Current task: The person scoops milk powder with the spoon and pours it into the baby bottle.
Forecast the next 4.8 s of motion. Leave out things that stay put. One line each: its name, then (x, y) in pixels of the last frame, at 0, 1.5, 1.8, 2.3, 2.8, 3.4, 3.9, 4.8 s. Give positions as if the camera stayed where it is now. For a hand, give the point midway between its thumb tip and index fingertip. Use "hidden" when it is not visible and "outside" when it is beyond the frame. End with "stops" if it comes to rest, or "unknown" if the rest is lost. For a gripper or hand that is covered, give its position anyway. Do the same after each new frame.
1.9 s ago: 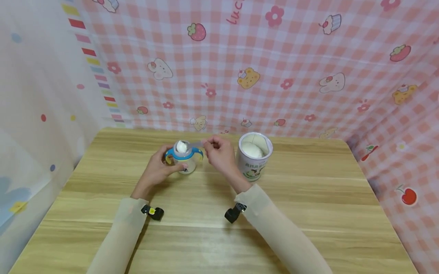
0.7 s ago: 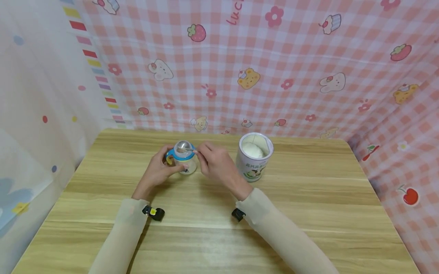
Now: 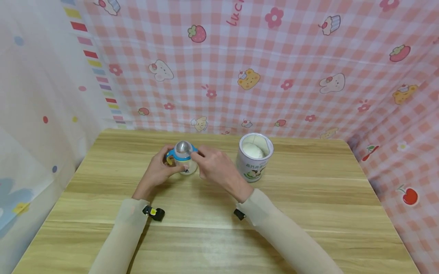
metal measuring spoon: (190, 151) (192, 148) (193, 148) (197, 144) (208, 142) (227, 137) (247, 137) (261, 144)
left hand: (184, 157) (184, 157) (185, 157) (182, 151) (184, 144) (193, 141) (207, 143) (230, 150)
right hand: (199, 157) (201, 151) (203, 148) (210, 145) (221, 141) (239, 137) (259, 137) (270, 143)

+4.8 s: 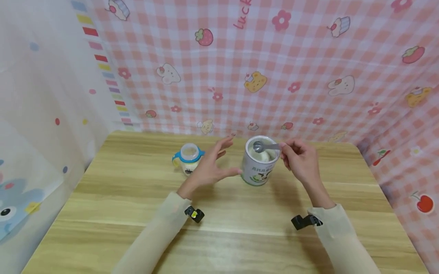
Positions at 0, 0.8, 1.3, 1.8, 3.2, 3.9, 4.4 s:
metal measuring spoon: (268, 147) (267, 148) (264, 148) (261, 149) stops
left hand: (236, 153) (251, 156) stops
right hand: (276, 146) (271, 147) (266, 149) (260, 148) (262, 151) (270, 149) (274, 148)

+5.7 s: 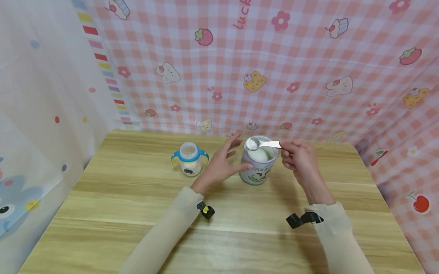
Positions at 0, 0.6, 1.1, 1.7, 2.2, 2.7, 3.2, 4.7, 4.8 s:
metal measuring spoon: (263, 144) (253, 142) (242, 140) (223, 141) (212, 143) (201, 144) (198, 145) (196, 150) (196, 151)
left hand: (244, 148) (230, 140) (213, 137) (192, 139) (187, 147) (189, 154) (190, 157) stops
right hand: (276, 144) (268, 142) (256, 139) (238, 140) (226, 142) (215, 143) (210, 144) (204, 157) (206, 158)

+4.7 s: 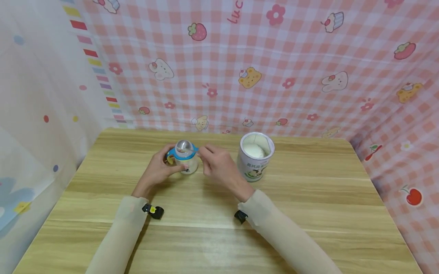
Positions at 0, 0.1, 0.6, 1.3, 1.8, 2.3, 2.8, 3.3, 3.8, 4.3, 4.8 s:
metal measuring spoon: (191, 148) (192, 149) (191, 151) (193, 148) (193, 147) (197, 144) (208, 141) (221, 139) (237, 135) (253, 136) (262, 139)
left hand: (186, 155) (186, 155) (186, 155) (185, 156) (186, 156) (185, 155) (184, 150) (185, 143) (193, 140) (206, 142) (221, 145)
right hand: (200, 155) (201, 156) (201, 161) (202, 153) (205, 149) (211, 146) (221, 143) (235, 140) (250, 136) (267, 136) (274, 140)

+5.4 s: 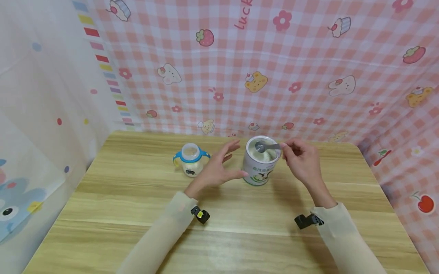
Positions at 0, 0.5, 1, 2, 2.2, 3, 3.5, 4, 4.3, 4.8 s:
metal measuring spoon: (269, 147) (269, 148) (268, 148) (262, 152) (261, 153) (261, 155) (261, 155) (263, 154) (264, 153) (265, 151)
left hand: (241, 155) (248, 156) (252, 156) stops
right hand: (277, 146) (273, 149) (270, 152) (264, 152) (263, 152) (262, 153) (264, 152) (271, 150) (274, 148) (277, 147)

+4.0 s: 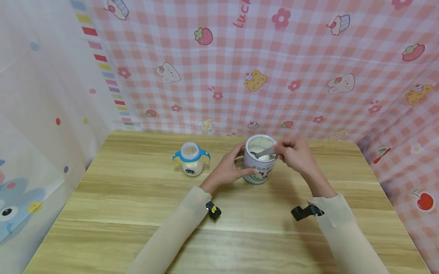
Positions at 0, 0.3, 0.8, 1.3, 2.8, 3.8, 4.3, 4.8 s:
metal measuring spoon: (263, 153) (263, 152) (264, 150) (266, 146) (242, 138) (215, 140) (201, 142) (199, 147)
left hand: (252, 155) (252, 155) (252, 155) (252, 155) (214, 138) (191, 146) (190, 152) (192, 157)
right hand: (271, 149) (273, 147) (276, 146) (278, 145) (256, 137) (230, 139) (216, 140) (211, 145)

